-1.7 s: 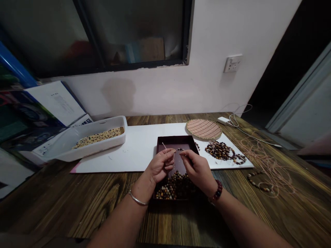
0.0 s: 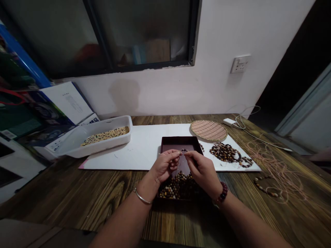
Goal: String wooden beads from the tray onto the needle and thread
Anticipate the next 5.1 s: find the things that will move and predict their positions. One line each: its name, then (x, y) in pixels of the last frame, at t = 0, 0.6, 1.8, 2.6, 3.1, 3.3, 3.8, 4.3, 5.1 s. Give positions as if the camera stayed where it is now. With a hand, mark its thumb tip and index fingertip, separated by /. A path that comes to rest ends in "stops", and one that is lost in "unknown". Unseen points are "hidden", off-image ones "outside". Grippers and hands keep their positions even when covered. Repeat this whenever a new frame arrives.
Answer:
left hand: (181, 153)/(180, 155) (179, 150)/(179, 154) (184, 153)/(181, 156) (181, 153)/(181, 153) (176, 148)/(181, 152) (178, 148)/(183, 154) (180, 148)/(184, 155) (179, 147)/(183, 155) (184, 151)/(187, 154)
right hand: (188, 158)/(182, 157) (188, 157)/(182, 157) (187, 156)/(185, 159) (190, 152)/(190, 156) (187, 157)/(183, 159) stops

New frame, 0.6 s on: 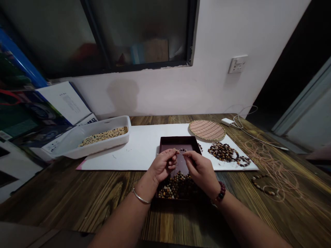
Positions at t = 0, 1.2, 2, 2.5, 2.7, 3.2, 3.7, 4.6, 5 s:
left hand: (177, 150)/(178, 154) (183, 153)/(180, 156) (179, 153)/(179, 153) (175, 148)/(180, 152) (177, 148)/(182, 154) (179, 148)/(182, 155) (177, 147)/(181, 155) (183, 151)/(186, 154) (180, 151)/(180, 153)
right hand: (187, 157)/(181, 157) (185, 156)/(183, 159) (189, 152)/(188, 156) (186, 156)/(182, 158) (185, 157)/(182, 161) (186, 159)/(182, 162) (184, 160)/(179, 161) (184, 157)/(181, 160) (186, 153)/(184, 156)

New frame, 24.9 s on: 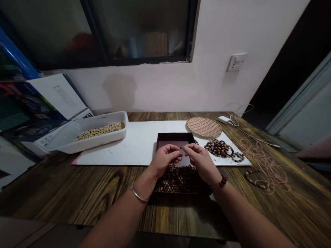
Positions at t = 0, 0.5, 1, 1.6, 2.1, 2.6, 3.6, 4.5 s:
needle and thread strung with wooden beads: (182, 149) (182, 149) (179, 152) (179, 157) (180, 150) (178, 152) stops
left hand: (182, 152)/(179, 151) (178, 148)/(176, 151) (175, 154)/(177, 147) (181, 151)/(182, 152) (178, 148)/(176, 150) (178, 148)/(178, 149) (162, 137)/(161, 138) (170, 142)/(169, 143)
right hand: (183, 147)/(184, 151) (191, 144)/(191, 149) (189, 145)/(187, 150) (184, 151)/(181, 156) (186, 147)/(185, 145) (185, 148)/(188, 154) (187, 148)/(187, 150) (178, 168)/(178, 172)

